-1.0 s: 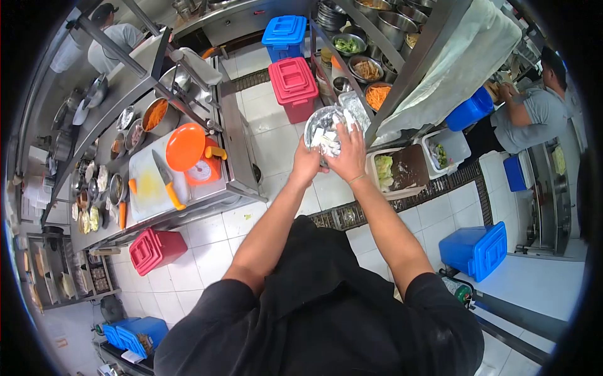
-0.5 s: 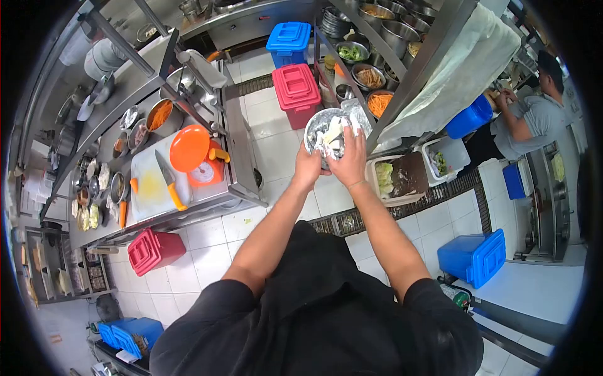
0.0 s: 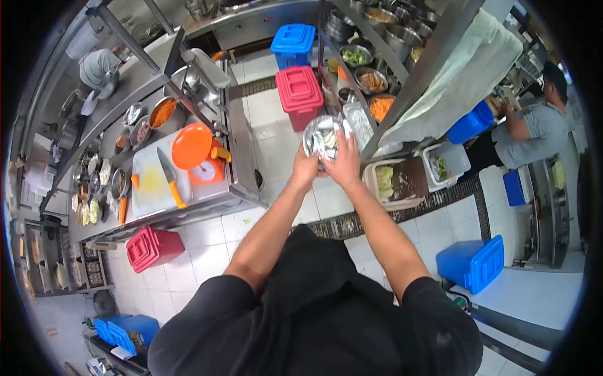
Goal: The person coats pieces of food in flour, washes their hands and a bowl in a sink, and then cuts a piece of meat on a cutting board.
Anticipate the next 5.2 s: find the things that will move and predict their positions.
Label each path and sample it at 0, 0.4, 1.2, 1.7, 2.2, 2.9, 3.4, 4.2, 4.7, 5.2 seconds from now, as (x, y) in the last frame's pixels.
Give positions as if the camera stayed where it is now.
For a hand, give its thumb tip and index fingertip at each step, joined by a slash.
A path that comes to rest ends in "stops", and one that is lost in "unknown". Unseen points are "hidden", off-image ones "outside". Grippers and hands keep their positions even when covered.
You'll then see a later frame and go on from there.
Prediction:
small steel bowl of flour-coated food pieces: (326, 139) (326, 142) (336, 155) (318, 168) (166, 181) (105, 150) hidden hidden (82, 151) (82, 151)
left hand: (317, 152)/(315, 140) (317, 156)/(315, 149) (326, 166)/(324, 155) (309, 175)/(308, 167) (163, 202)/(163, 195) (106, 152)/(106, 150) unknown
right hand: (322, 157)/(340, 129) (322, 161)/(341, 134) (334, 168)/(351, 143) (339, 169)/(353, 148) (386, 176)/(397, 170) (339, 191)/(349, 182) unknown

